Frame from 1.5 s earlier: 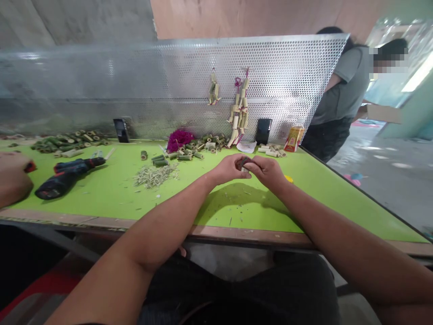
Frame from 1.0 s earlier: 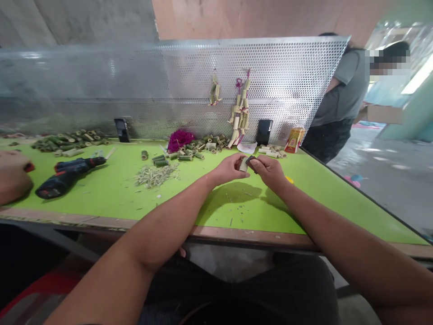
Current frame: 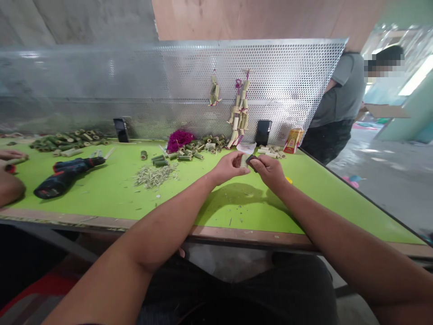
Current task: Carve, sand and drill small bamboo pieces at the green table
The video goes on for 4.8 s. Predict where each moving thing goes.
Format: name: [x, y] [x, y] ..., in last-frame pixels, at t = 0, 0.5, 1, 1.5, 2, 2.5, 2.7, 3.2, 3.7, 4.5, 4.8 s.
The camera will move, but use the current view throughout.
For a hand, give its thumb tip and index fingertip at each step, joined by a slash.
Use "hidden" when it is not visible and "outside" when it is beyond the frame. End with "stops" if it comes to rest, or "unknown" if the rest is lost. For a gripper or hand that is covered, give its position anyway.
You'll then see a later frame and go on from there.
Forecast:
short pale bamboo piece: [244, 162] [246, 167] [246, 172] [246, 170] [243, 163] [240, 158] [246, 169] [245, 164] [240, 158] [246, 169] [241, 157]
dark folded sandpaper: [251, 160] [248, 162] [244, 165] [244, 164] [250, 161] [253, 160] [246, 164] [249, 162] [252, 161] [245, 163] [252, 159]
left hand: [251, 172]/[248, 158] [252, 173]/[247, 162] [252, 177]/[248, 167] [252, 175]/[249, 165] [249, 172]/[245, 161] [247, 168]/[242, 157] [250, 176]/[249, 165] [251, 174]/[249, 162] [246, 166]/[241, 154] [250, 172]/[247, 163] [249, 167]/[244, 155]
right hand: [253, 161]/[256, 169] [248, 165]/[254, 172] [245, 166]/[251, 173] [245, 166]/[250, 173] [251, 162]/[257, 171] [252, 161]/[259, 169] [248, 163]/[254, 171] [249, 164]/[254, 171] [253, 161]/[260, 169] [247, 165]/[254, 172] [252, 161]/[259, 169]

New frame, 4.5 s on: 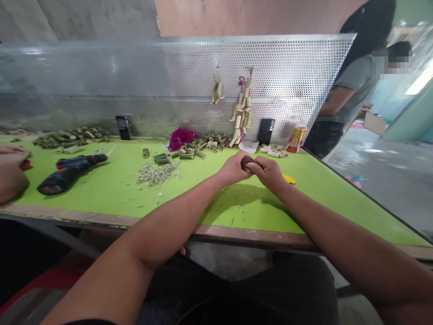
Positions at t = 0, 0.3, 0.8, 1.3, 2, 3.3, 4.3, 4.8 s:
short pale bamboo piece: [248, 168] [243, 156] [247, 160] [247, 161] [247, 162] [244, 157] [249, 169] [247, 158]
dark folded sandpaper: [247, 162] [255, 158] [253, 159] [253, 160] [252, 161] [254, 159] [247, 162] [255, 158]
right hand: [249, 163]/[256, 171] [255, 160]/[261, 168] [253, 160]/[258, 169] [254, 158]/[259, 168] [254, 155]/[255, 166] [254, 159]/[260, 168] [251, 162]/[256, 169] [256, 158]/[261, 167]

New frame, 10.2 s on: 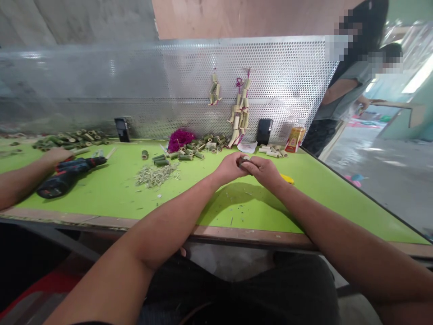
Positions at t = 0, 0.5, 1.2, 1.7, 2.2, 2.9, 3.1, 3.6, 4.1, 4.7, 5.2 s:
dark folded sandpaper: [242, 161] [247, 159] [250, 158] [251, 158] [243, 165] [248, 159] [252, 158] [248, 160] [242, 165] [259, 156] [246, 161]
left hand: [252, 172]/[249, 161] [253, 176]/[250, 164] [254, 176]/[250, 164] [255, 178]/[252, 167] [253, 179]/[248, 169] [253, 179]/[246, 169] [254, 180]/[248, 170] [253, 180]/[246, 169] [253, 176]/[246, 166] [255, 175]/[252, 158] [253, 176]/[251, 163]
right hand: [243, 165]/[250, 172] [248, 161]/[254, 169] [251, 159]/[256, 168] [250, 160]/[256, 168] [246, 163]/[253, 171] [247, 161]/[253, 170] [249, 160]/[255, 168] [245, 163]/[253, 171] [242, 167]/[251, 175] [260, 151]/[263, 163] [248, 162]/[253, 170]

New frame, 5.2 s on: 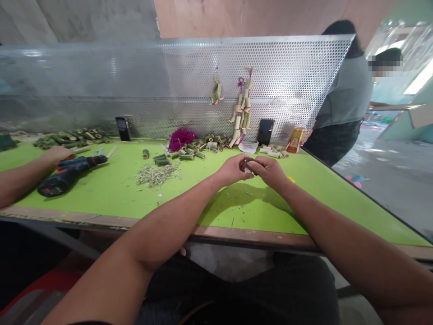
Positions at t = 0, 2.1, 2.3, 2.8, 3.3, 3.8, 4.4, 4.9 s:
short pale bamboo piece: [248, 169] [258, 163] [256, 167] [254, 168] [257, 164] [250, 167] [243, 164] [245, 171]
dark folded sandpaper: [248, 162] [260, 157] [258, 160] [255, 162] [262, 159] [254, 163] [255, 161] [244, 165]
right hand: [249, 162]/[254, 170] [260, 152]/[257, 158] [258, 154]/[254, 159] [254, 157]/[251, 163] [260, 152]/[254, 158] [253, 156]/[247, 160] [255, 155]/[254, 164] [245, 164]/[251, 171]

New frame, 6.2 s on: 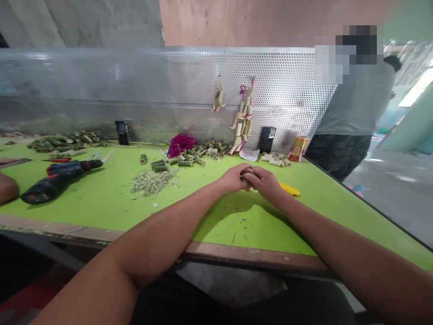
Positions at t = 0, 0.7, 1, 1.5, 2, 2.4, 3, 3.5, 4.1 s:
short pale bamboo piece: [246, 180] [249, 178] [246, 178] [248, 180] [248, 178] [251, 171] [251, 177] [249, 179] [247, 179]
dark folded sandpaper: [246, 172] [253, 168] [245, 172] [250, 172] [252, 169] [268, 166] [256, 169] [248, 173] [247, 172]
left hand: [251, 187]/[254, 171] [255, 189]/[249, 177] [251, 185]/[248, 173] [254, 189]/[249, 177] [255, 187]/[248, 176] [256, 185]/[254, 164] [258, 187]/[258, 170] [255, 188]/[250, 177] [255, 188]/[248, 179]
right hand: [246, 175]/[251, 182] [251, 170]/[256, 179] [247, 174]/[253, 182] [250, 171]/[256, 179] [250, 170]/[256, 178] [267, 159]/[271, 169] [258, 165]/[263, 175] [250, 172]/[256, 180] [248, 172]/[255, 179]

